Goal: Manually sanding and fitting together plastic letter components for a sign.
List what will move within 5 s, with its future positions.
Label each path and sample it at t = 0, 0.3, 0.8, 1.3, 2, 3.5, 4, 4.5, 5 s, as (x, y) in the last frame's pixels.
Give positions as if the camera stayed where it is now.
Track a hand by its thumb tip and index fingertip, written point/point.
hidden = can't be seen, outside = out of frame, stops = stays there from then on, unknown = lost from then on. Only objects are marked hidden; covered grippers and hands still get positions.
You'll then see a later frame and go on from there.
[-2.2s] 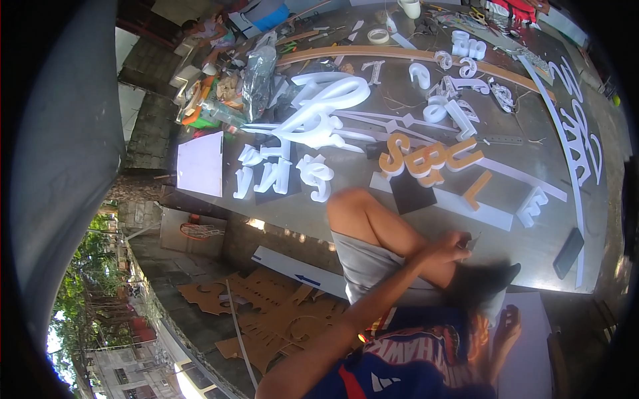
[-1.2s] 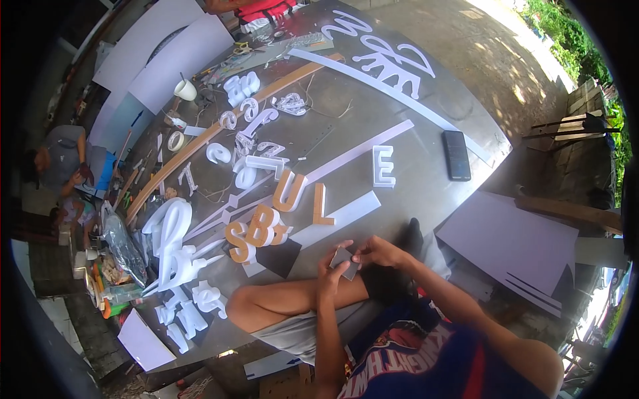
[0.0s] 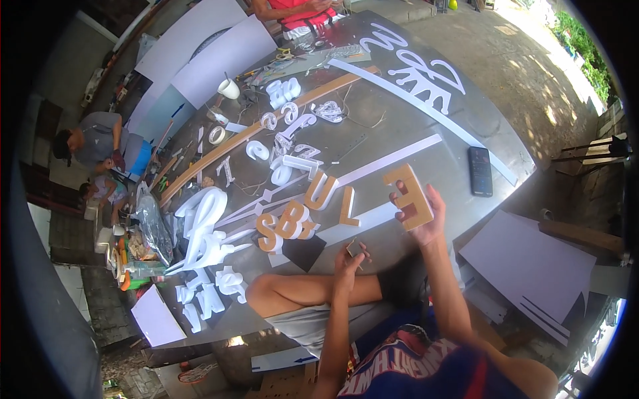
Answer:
white plastic letter E with brown backing: (409, 198) (386, 214) (397, 213) (397, 218) (381, 239) (403, 259) (412, 260) (410, 248) (429, 269)
folded black sandpaper piece: (355, 249) (344, 250) (331, 256) (346, 267) (344, 256) (381, 259) (408, 274) (431, 289) (392, 263)
left hand: (363, 254)/(361, 244) (350, 251)/(344, 238) (326, 256)/(328, 236) (353, 272)/(344, 257) (351, 252)/(342, 243) (378, 263)/(395, 237) (392, 272)/(410, 251) (412, 272)/(432, 257) (411, 279)/(384, 235)
right hand: (432, 181)/(402, 172) (401, 193)/(377, 185) (413, 204)/(386, 179) (411, 208)/(382, 185) (378, 261)/(374, 212) (409, 209)/(391, 222) (414, 217)/(395, 228) (414, 222)/(388, 225) (435, 221)/(400, 228)

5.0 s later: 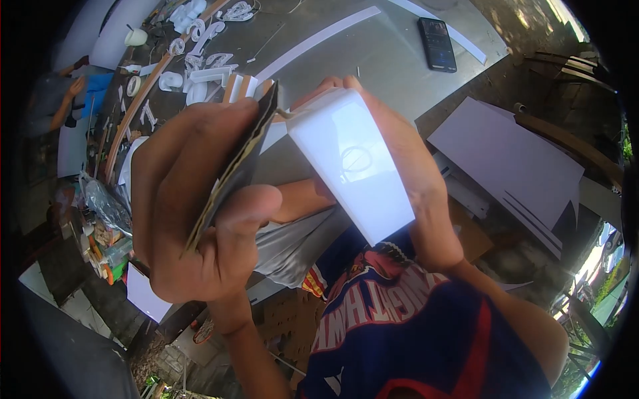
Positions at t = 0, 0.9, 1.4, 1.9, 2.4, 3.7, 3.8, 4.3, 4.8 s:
white plastic letter E with brown backing: (351, 163) (342, 137) (361, 152) (340, 143) (376, 136) (366, 131) (375, 144) (399, 145) (354, 130)
folded black sandpaper piece: (238, 165) (361, 173) (348, 112) (296, 63) (317, 136) (317, 153) (235, 176) (407, 286) (399, 216)
left hand: (275, 193)/(227, 114) (315, 167)/(346, 128) (349, 149)/(363, 124) (293, 89)/(301, 70) (301, 145)/(302, 97) (292, 166)/(308, 126) (243, 183)/(243, 129) (381, 263)/(397, 253) (351, 219)/(381, 177)
right hand: (358, 81)/(306, 105) (346, 72)/(329, 103) (367, 66)/(337, 89) (345, 69)/(316, 97) (383, 52)/(329, 75) (376, 61)/(333, 85) (398, 60)/(334, 83) (415, 59)/(357, 80) (378, 61)/(330, 85)

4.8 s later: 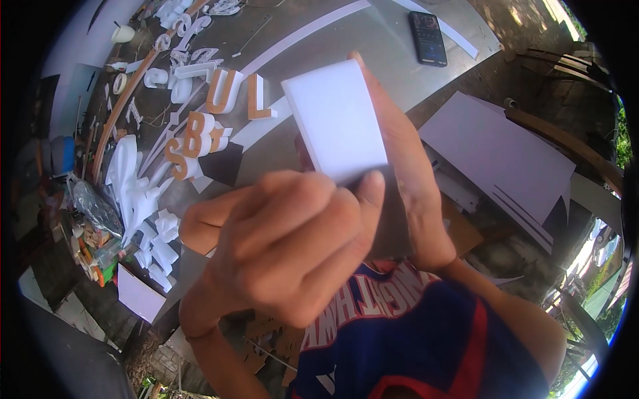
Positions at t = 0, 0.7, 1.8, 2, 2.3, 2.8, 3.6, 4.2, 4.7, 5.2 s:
white plastic letter E with brown backing: (336, 125) (312, 116) (328, 178) (340, 158) (343, 143) (333, 94) (353, 106) (330, 95) (348, 109) (366, 117)
folded black sandpaper piece: (384, 214) (351, 184) (270, 138) (287, 121) (370, 273) (342, 152) (390, 158) (358, 125) (388, 177) (263, 222)
left hand: (334, 218)/(364, 174) (318, 211)/(357, 169) (251, 154)/(245, 99) (261, 134)/(260, 75) (332, 254)/(369, 231) (306, 167)/(329, 114) (350, 154)/(366, 114) (339, 152)/(351, 106) (340, 174)/(350, 129) (260, 216)/(251, 180)
right hand: (363, 53)/(312, 78) (340, 83)/(292, 89) (389, 78)/(286, 103) (393, 96)/(288, 87) (381, 72)/(307, 80) (360, 61)/(313, 77) (392, 64)/(330, 90) (369, 59)/(308, 81) (378, 72)/(312, 83) (382, 64)/(317, 79)

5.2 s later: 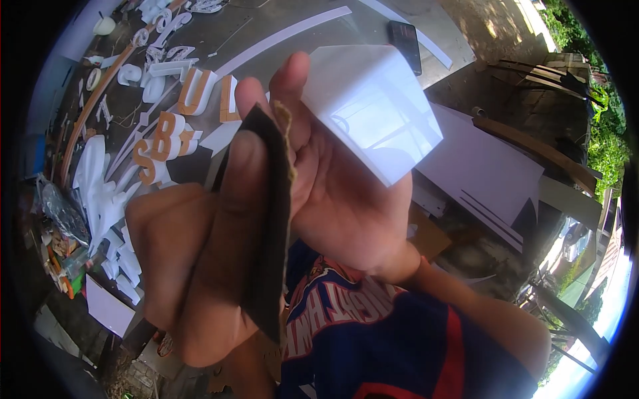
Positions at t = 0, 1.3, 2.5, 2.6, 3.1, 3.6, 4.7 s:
white plastic letter E with brown backing: (371, 112) (407, 59) (306, 209) (320, 214) (308, 208) (307, 171) (358, 224)
folded black sandpaper piece: (262, 219) (198, 157) (255, 238) (262, 245) (343, 284) (339, 227) (356, 314)
left hand: (261, 211)/(246, 171) (188, 140)/(209, 95) (288, 254)/(276, 198) (293, 255)/(283, 197) (305, 272)/(318, 217) (320, 262)/(334, 194) (304, 249)/(298, 192)
right hand: (388, 62)/(333, 65) (386, 87)/(411, 40) (284, 275)/(252, 180) (292, 281)/(258, 184) (305, 270)/(286, 178) (309, 263)/(287, 164) (346, 303)/(318, 163)

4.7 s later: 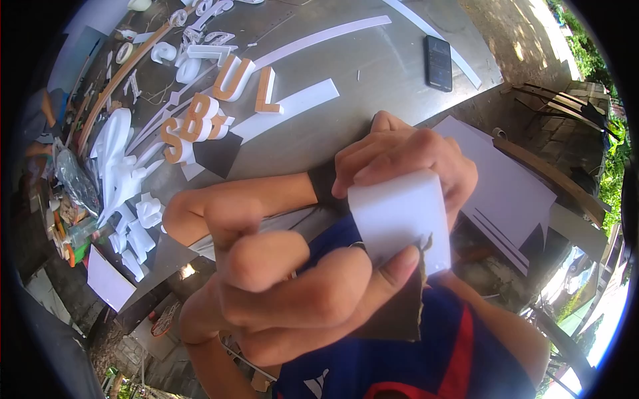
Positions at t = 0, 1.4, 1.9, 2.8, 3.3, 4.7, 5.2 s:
white plastic letter E with brown backing: (401, 221) (368, 166) (394, 183) (371, 205) (392, 211) (405, 185) (400, 200)
folded black sandpaper piece: (394, 299) (317, 173) (362, 169) (294, 148) (365, 209) (294, 199) (371, 224)
left hand: (354, 238)/(355, 187) (323, 237)/(322, 138) (340, 177)/(355, 116) (318, 169)/(299, 98) (334, 203)/(363, 156) (306, 182)/(305, 166) (355, 211)/(382, 182)
right hand: (380, 292)/(371, 163) (409, 116)/(331, 99) (429, 114)/(351, 111) (405, 124)/(319, 116) (393, 126)/(314, 123) (436, 110)/(355, 123) (433, 120)/(359, 141)

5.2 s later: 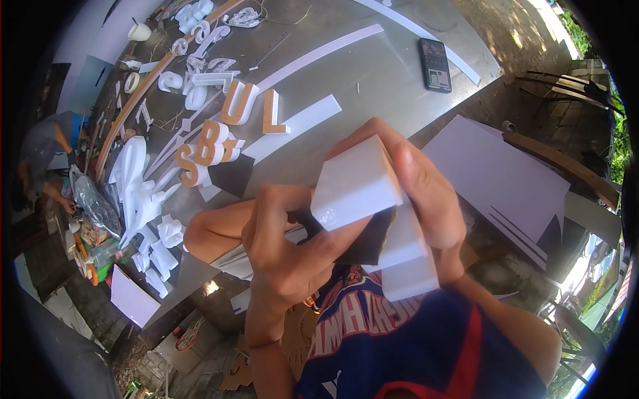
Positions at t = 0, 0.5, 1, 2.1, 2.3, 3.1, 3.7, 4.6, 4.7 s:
white plastic letter E with brown backing: (379, 214) (376, 216) (371, 198) (356, 199) (361, 216) (346, 197) (341, 192) (347, 200) (338, 196)
folded black sandpaper piece: (361, 237) (362, 233) (370, 218) (360, 245) (364, 265) (361, 245) (352, 201) (351, 216) (352, 205)
left hand: (347, 226)/(366, 199) (330, 233)/(366, 202) (331, 224)/(370, 185) (324, 231)/(353, 208) (333, 251)/(360, 231) (329, 247)/(344, 219) (330, 224)/(348, 196) (321, 235)/(339, 206) (326, 231)/(348, 204)
right hand: (401, 137)/(341, 165) (378, 138)/(346, 169) (383, 127)/(349, 154) (376, 134)/(358, 176) (371, 153)/(362, 188) (363, 137)/(325, 166) (330, 155)/(317, 151) (333, 162)/(314, 165) (339, 156)/(321, 163)

